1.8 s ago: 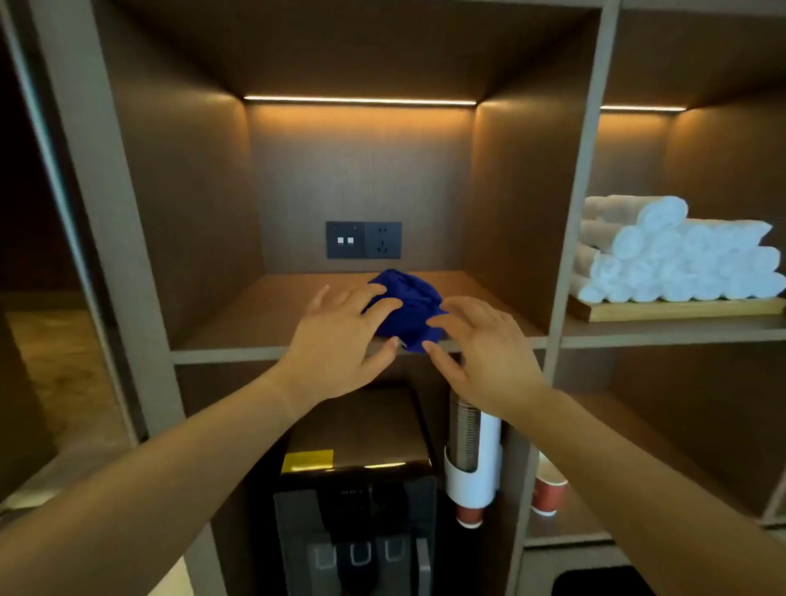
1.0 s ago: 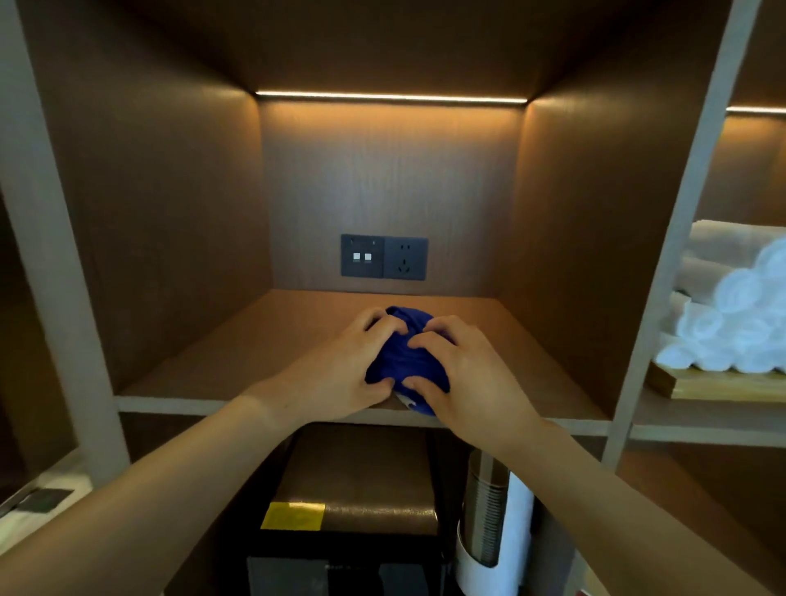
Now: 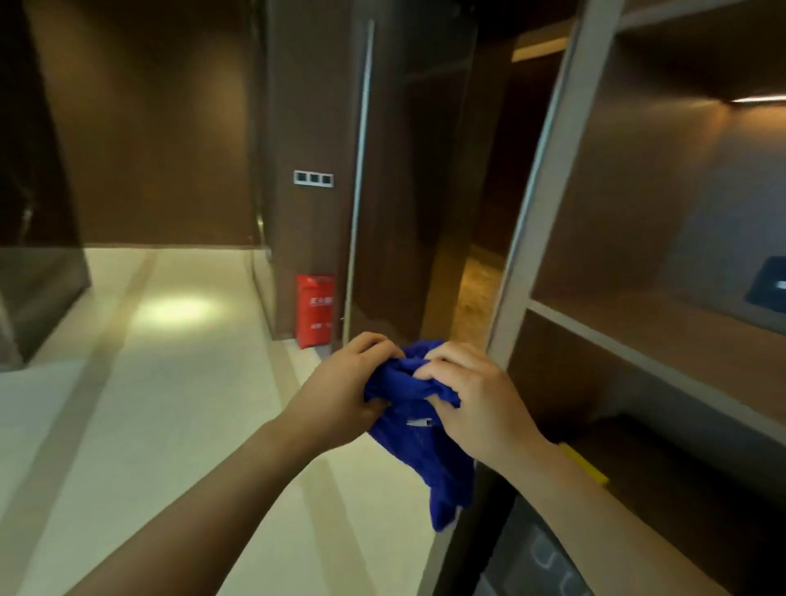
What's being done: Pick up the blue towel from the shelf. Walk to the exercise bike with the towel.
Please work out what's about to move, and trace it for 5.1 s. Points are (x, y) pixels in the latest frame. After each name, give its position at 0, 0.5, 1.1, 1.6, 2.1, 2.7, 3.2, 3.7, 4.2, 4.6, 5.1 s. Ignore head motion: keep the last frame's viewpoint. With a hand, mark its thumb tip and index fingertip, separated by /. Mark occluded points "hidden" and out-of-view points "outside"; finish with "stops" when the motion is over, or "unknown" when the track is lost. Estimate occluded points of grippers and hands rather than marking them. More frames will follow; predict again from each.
blue towel: (419, 420) outside outside hidden hidden hidden hidden hidden hidden hidden hidden
left hand: (385, 401)/(409, 359) outside outside unknown
right hand: (436, 398)/(414, 379) outside outside unknown

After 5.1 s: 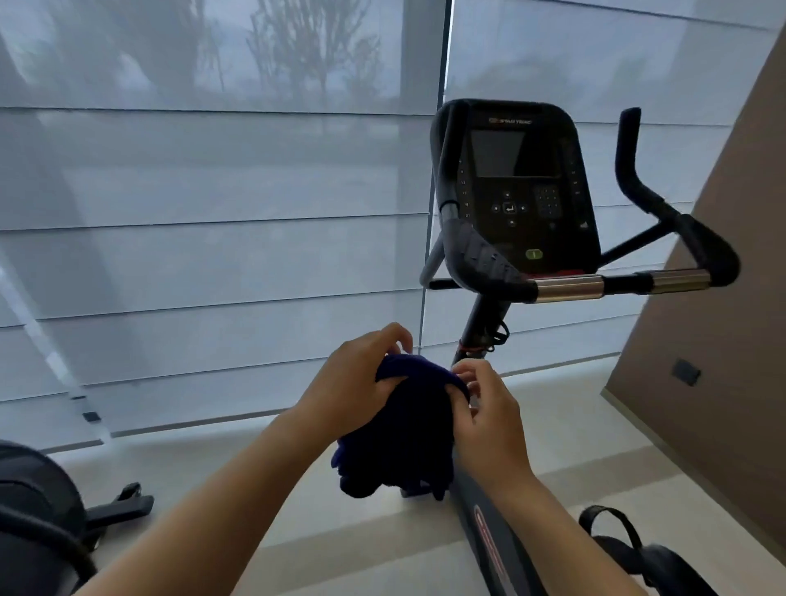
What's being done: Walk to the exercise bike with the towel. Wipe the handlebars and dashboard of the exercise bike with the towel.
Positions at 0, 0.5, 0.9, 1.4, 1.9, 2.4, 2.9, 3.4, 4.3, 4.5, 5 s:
blue towel: (403, 430) (364, 313) (347, 264) (343, 228) (338, 223) (349, 227) (399, 213) (408, 239) (410, 217) (408, 230) (407, 240)
left hand: (405, 371)/(414, 357) (386, 272)/(388, 262) (375, 236)/(378, 225) (358, 198)/(365, 188) (367, 165)/(364, 162) (362, 201)/(387, 185) (429, 145)/(438, 135) (421, 221)/(435, 171) (435, 147)/(443, 132) (443, 169)/(448, 165) (426, 179)/(443, 172)
right hand: (445, 383)/(444, 373) (389, 295)/(398, 280) (365, 249)/(370, 234) (374, 220)/(372, 204) (357, 231)/(365, 218) (384, 203)/(380, 192) (442, 149)/(429, 139) (435, 204)/(458, 183) (449, 167)/(463, 155) (432, 220)/(458, 189) (442, 189)/(446, 188)

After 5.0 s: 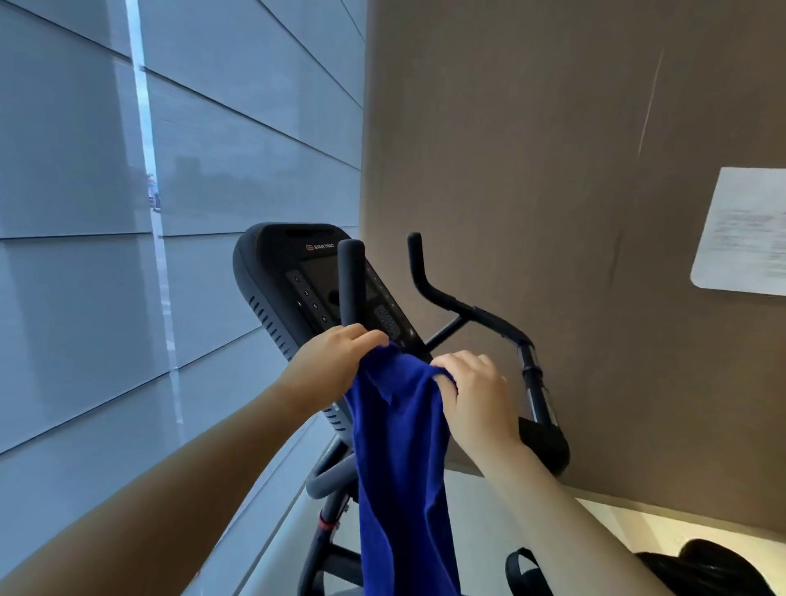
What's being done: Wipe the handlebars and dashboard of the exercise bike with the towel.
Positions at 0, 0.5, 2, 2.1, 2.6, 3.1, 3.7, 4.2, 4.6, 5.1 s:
blue towel: (403, 467) (358, 496) (353, 362) (356, 340) (330, 354) (324, 366) (356, 447) (353, 443) (338, 356) (326, 411)
left hand: (350, 355)/(386, 339) (311, 375)/(336, 353) (321, 294)/(349, 232) (315, 289)/(348, 227) (316, 289)/(341, 226) (327, 293)/(338, 226) (327, 336)/(350, 281) (336, 368)/(365, 343) (305, 272)/(316, 258) (337, 345)/(349, 308)
right hand: (438, 370)/(432, 364) (454, 391)/(448, 375) (329, 316)/(365, 271) (328, 293)/(355, 245) (335, 305)/(350, 256) (339, 302)/(348, 254) (381, 379)/(397, 329) (385, 373)/(390, 337) (340, 275)/(362, 221) (334, 369)/(355, 296)

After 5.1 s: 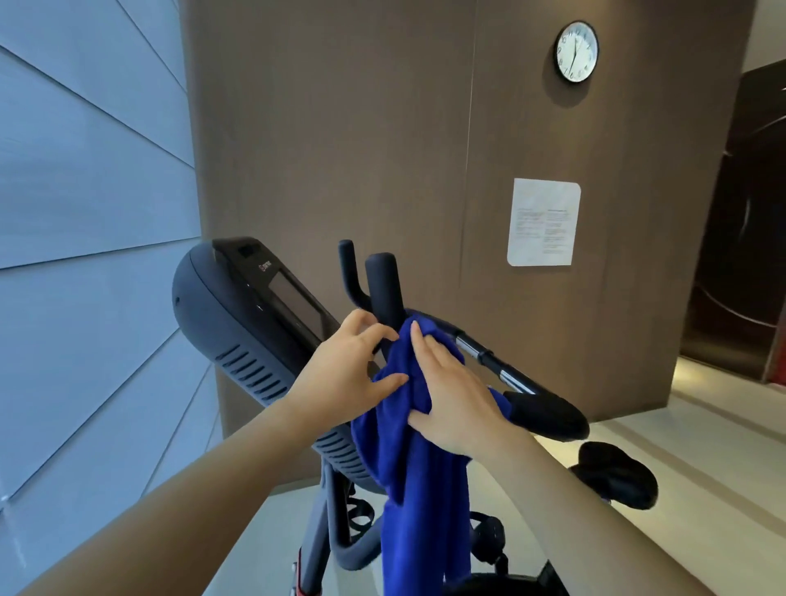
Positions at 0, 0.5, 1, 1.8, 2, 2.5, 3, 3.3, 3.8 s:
blue towel: (421, 457) (422, 450) (434, 437) (433, 439) (404, 400) (403, 409) (397, 406) (383, 378) (409, 431)
left hand: (407, 378)/(401, 332) (363, 353)/(382, 346) (449, 363)/(398, 327) (444, 373)/(417, 340) (424, 334)/(400, 292) (430, 359)/(411, 333) (436, 353)/(413, 356) (427, 322)/(396, 311) (444, 365)/(434, 363)
right hand: (394, 406)/(413, 316) (426, 386)/(418, 335) (485, 379)/(480, 357) (497, 404)/(468, 378) (493, 404)/(468, 376) (485, 402)/(470, 380) (482, 401)/(479, 391) (483, 400)/(476, 390) (474, 393)/(471, 357)

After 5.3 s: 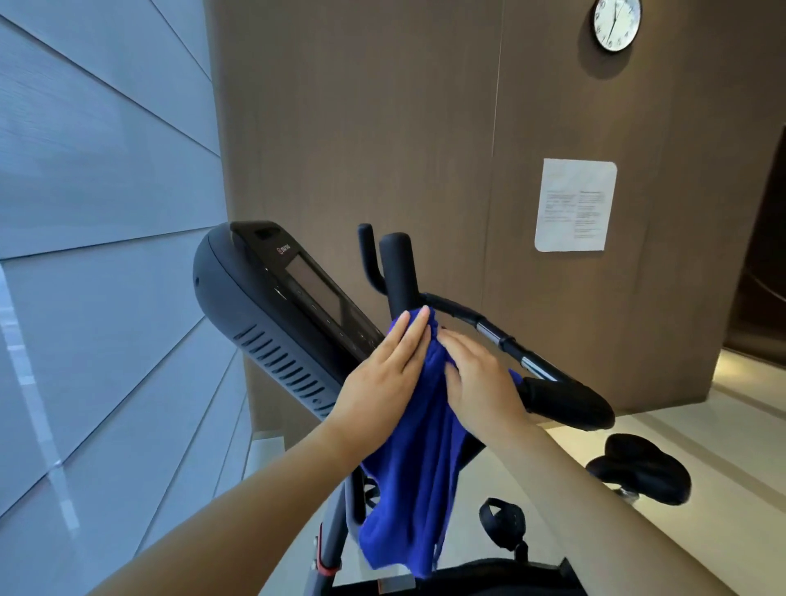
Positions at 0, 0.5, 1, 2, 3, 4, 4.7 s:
blue towel: (416, 449) (490, 465) (477, 462) (506, 435) (610, 471) (606, 449) (660, 409)
left hand: (393, 377)/(425, 323) (475, 434)/(468, 350) (455, 372)/(455, 370) (499, 379)/(502, 354) (589, 409)/(563, 363) (588, 428)/(572, 363) (611, 363)/(623, 316)
right hand: (443, 358)/(434, 325) (464, 424)/(480, 356) (472, 398)/(492, 366) (525, 387)/(517, 347) (599, 404)/(571, 371) (603, 426)/(584, 377) (656, 344)/(636, 330)

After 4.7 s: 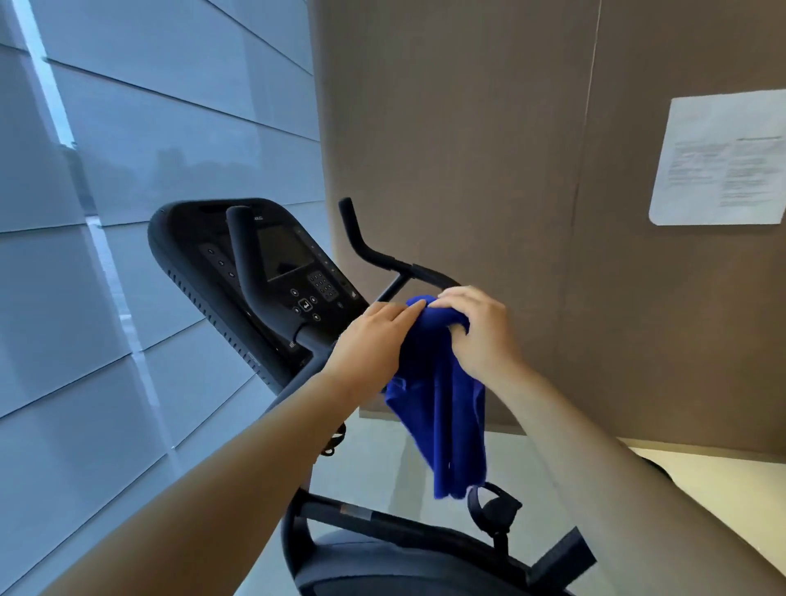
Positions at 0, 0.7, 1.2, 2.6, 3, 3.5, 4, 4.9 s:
blue towel: (436, 387) (427, 380) (446, 379) (432, 401) (398, 445) (369, 411) (374, 421) (389, 422)
left hand: (394, 333)/(421, 290) (404, 333)/(399, 338) (434, 377)/(428, 351) (419, 391)/(418, 366) (371, 383)/(386, 363) (340, 324)/(360, 314) (361, 391)/(378, 335) (380, 395)/(390, 337)
right hand: (460, 323)/(430, 305) (400, 333)/(395, 355) (439, 375)/(418, 354) (431, 385)/(417, 354) (370, 405)/(404, 328) (336, 365)/(355, 336) (363, 374)/(388, 334) (383, 401)/(395, 341)

